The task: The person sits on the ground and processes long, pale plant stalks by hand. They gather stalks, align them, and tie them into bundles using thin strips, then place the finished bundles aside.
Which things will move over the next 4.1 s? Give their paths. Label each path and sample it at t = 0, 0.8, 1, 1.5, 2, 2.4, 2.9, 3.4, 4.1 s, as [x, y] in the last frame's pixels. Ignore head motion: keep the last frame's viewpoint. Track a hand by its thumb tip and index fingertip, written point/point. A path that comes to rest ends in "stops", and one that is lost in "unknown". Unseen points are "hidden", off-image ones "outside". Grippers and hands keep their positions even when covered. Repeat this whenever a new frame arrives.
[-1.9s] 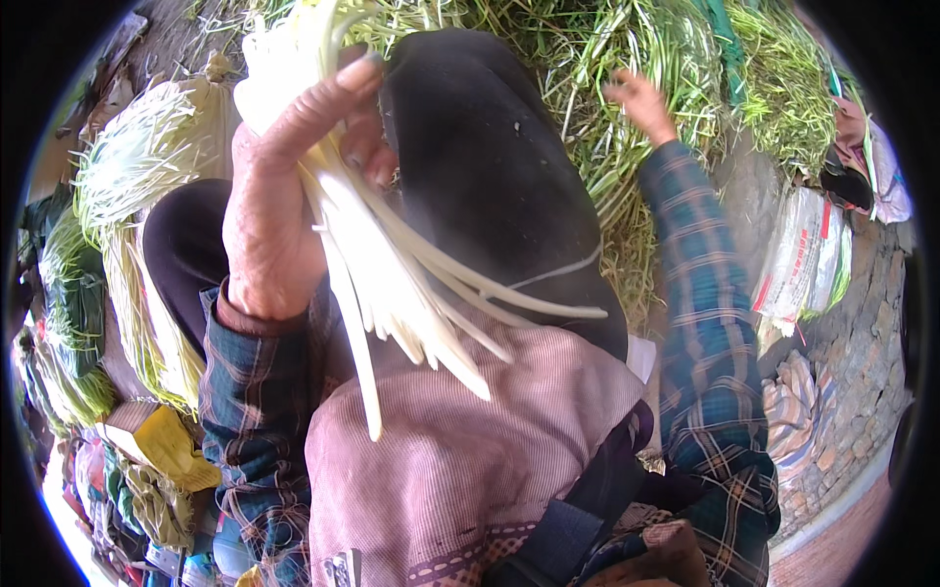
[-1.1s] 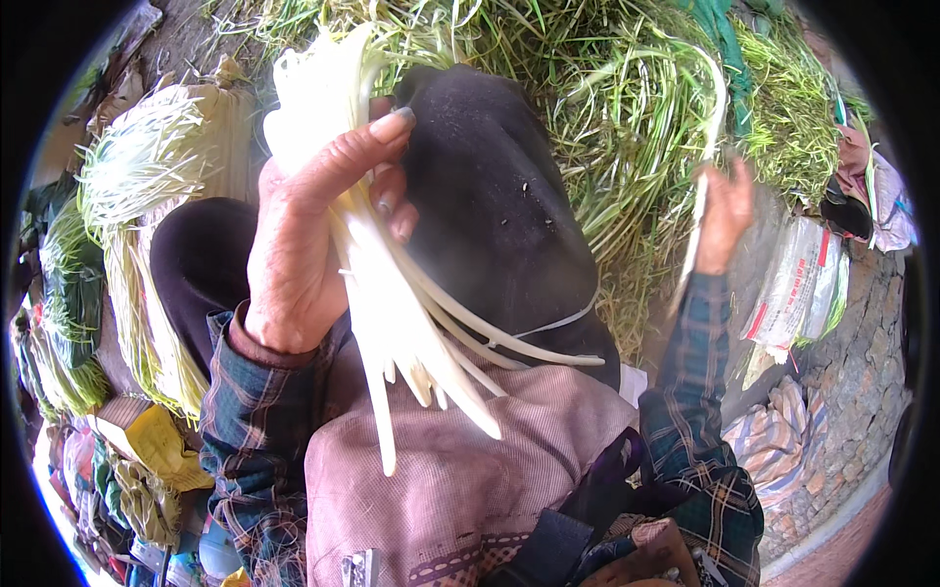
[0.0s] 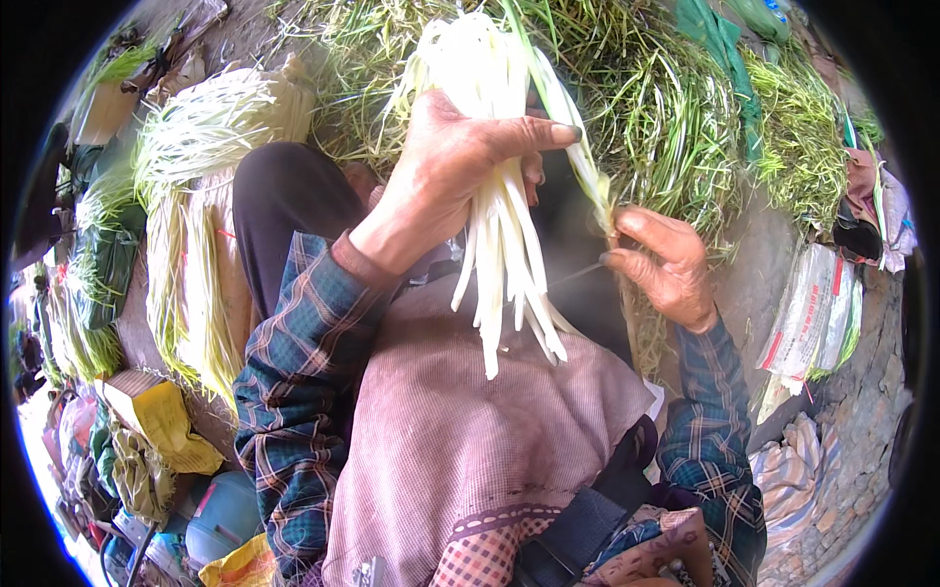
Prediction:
bunch of long pale stalks: [488, 125] [471, 117] [473, 119] [438, 105] [464, 114] [413, 101] [383, 102] [415, 121] [442, 118]
single leafy stalk: [585, 164] [553, 127] [551, 124] hidden hidden hidden hidden hidden hidden
single leafy stalk: hidden hidden hidden [686, 75] [518, 66] [483, 100] [444, 95] hidden hidden
left hand: [572, 131]/[556, 118] [557, 126]/[536, 115] [554, 122]/[539, 103] [505, 95]/[502, 87] [528, 101]/[526, 101] [474, 76]/[475, 68] [391, 49]/[415, 46] [442, 79]/[455, 78] [459, 92]/[476, 84]
right hand: [606, 260]/[606, 220] [610, 194]/[610, 192] [646, 211]/[647, 208] [683, 127]/[671, 109] [557, 159]/[548, 132] [628, 225]/[623, 201] [620, 331]/[622, 331] [701, 123]/[725, 118] [631, 195]/[633, 190]

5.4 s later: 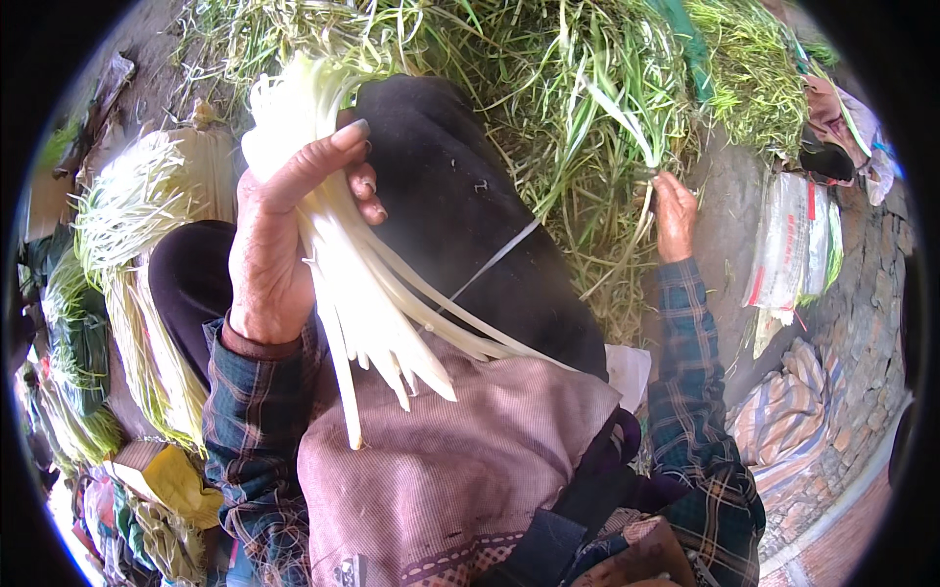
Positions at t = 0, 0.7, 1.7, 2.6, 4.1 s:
bunch of long pale stalks: [311, 176] [337, 104] [251, 141] [93, 327] [180, 237]
single leafy stalk: [649, 154] [427, 72] [276, 84] [120, 263] hidden
left hand: [350, 133]/[355, 128] [456, 140]/[433, 125] [384, 157]/[335, 148] [84, 322]/[102, 252] [190, 216]/[203, 195]
right hand: [657, 170]/[650, 165] [551, 203]/[531, 174] [571, 132]/[567, 116] [619, 232]/[627, 231] [569, 169]/[560, 110]

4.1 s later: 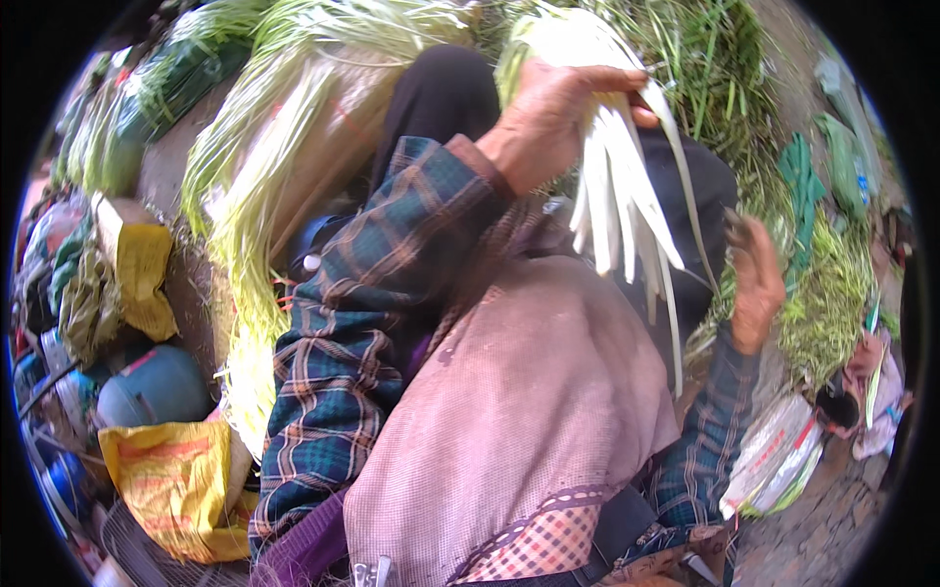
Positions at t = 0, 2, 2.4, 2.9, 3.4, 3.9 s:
bunch of long pale stalks: [595, 73] [564, 92] [550, 102] [558, 101] [559, 108] [569, 102]
left hand: [635, 82]/[638, 83] [585, 106]/[588, 108] [577, 94]/[578, 96] [574, 96]/[575, 100] [574, 114]/[577, 119] [599, 114]/[593, 105]
right hand: [731, 253]/[743, 223] [639, 340]/[631, 314] [623, 312]/[621, 288] [625, 296]/[624, 270] [614, 270]/[610, 246] [605, 244]/[601, 218]

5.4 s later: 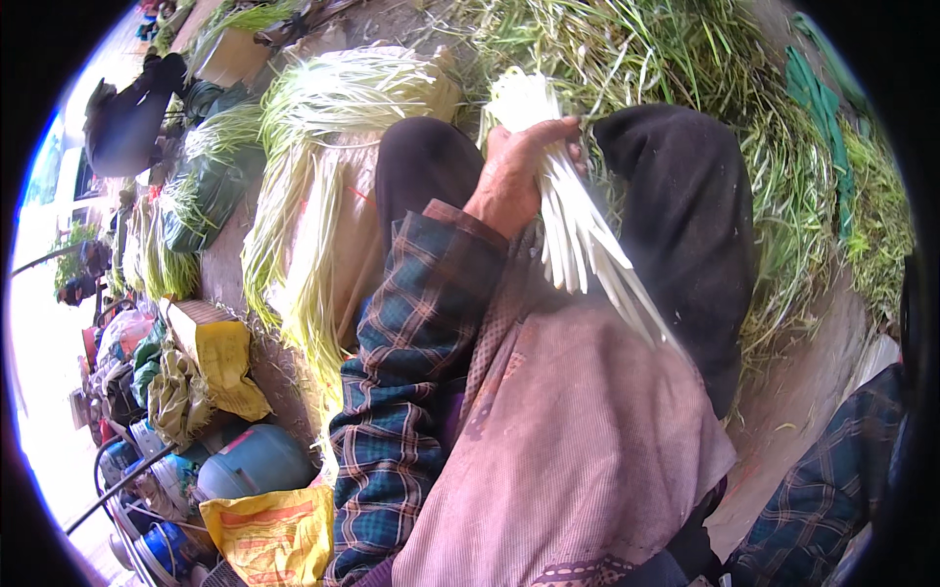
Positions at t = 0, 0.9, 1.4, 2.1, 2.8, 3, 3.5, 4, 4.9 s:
bunch of long pale stalks: [536, 129] [545, 127] [575, 140] [583, 119] hidden hidden [797, 370] [646, 268] [594, 273]
left hand: [574, 126]/[567, 125] [569, 122]/[569, 126] [599, 134]/[606, 138] [609, 130]/[615, 124] [790, 185]/[775, 154] [758, 422]/[772, 391] [708, 433]/[738, 406] [487, 305]/[504, 272] [387, 342]/[389, 313]
right hand: [625, 251]/[612, 225] [739, 211]/[711, 170] [648, 325]/[650, 259] [649, 280]/[629, 269] [692, 246]/[690, 207] [726, 207]/[717, 138] [715, 214]/[763, 156] [706, 231]/[714, 206] [783, 256]/[768, 244]

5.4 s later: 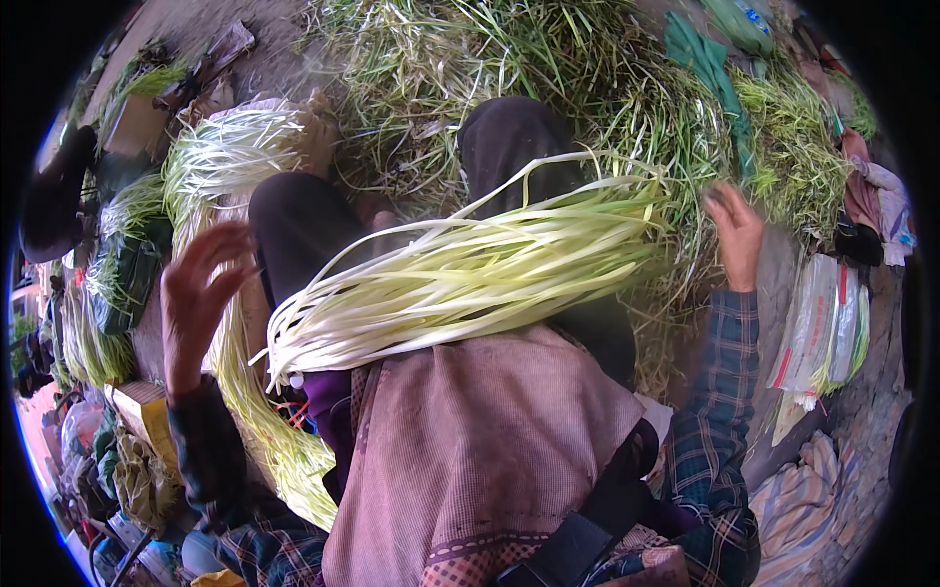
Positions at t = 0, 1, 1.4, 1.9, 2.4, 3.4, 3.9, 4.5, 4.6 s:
bunch of long pale stalks: [470, 286] [471, 284] [450, 293] [447, 300] [474, 290] [479, 269] [461, 288] [475, 280] [469, 284]
left hand: [248, 272]/[243, 231] [474, 200]/[473, 203] [455, 202]/[456, 201] [423, 232]/[425, 233] [487, 238]/[455, 237] [465, 159]/[461, 182] [457, 150]/[456, 183] [464, 148]/[463, 184] [465, 150]/[465, 185]
right hand: [707, 203]/[711, 178] [726, 176]/[725, 150] [488, 192]/[472, 182] [447, 201]/[430, 182] [655, 157]/[623, 122] [629, 122]/[632, 92] [532, 290]/[542, 241] [581, 136]/[581, 102] [542, 155]/[532, 129]

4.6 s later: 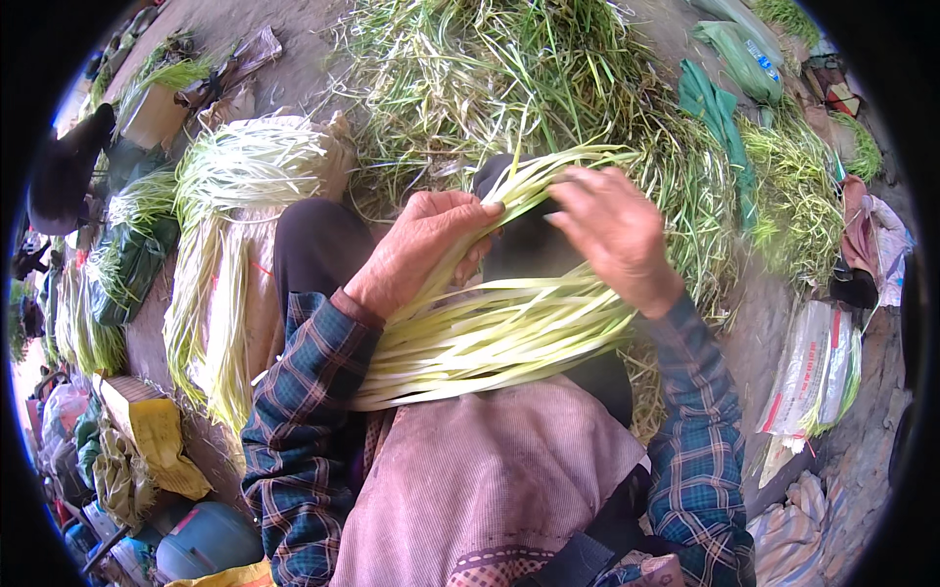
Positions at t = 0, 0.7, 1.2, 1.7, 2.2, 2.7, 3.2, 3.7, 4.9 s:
bunch of long pale stalks: [485, 335] [490, 333] [516, 322] [510, 326] [508, 329] [502, 337] [483, 339] [492, 330] [485, 337]
left hand: [496, 206]/[491, 239] [508, 211]/[499, 243] [612, 180]/[592, 202] [604, 197]/[590, 215] [599, 202]/[586, 217] [538, 126]/[537, 139] [497, 238]/[488, 212] [454, 160]/[430, 145] [529, 203]/[525, 233]
right hand: [566, 215]/[562, 190] [673, 181]/[673, 156] [661, 206]/[682, 157] [621, 213]/[618, 184] [630, 214]/[629, 214] [669, 181]/[676, 148] [663, 251]/[643, 205] [666, 206]/[652, 187] [567, 276]/[583, 247]

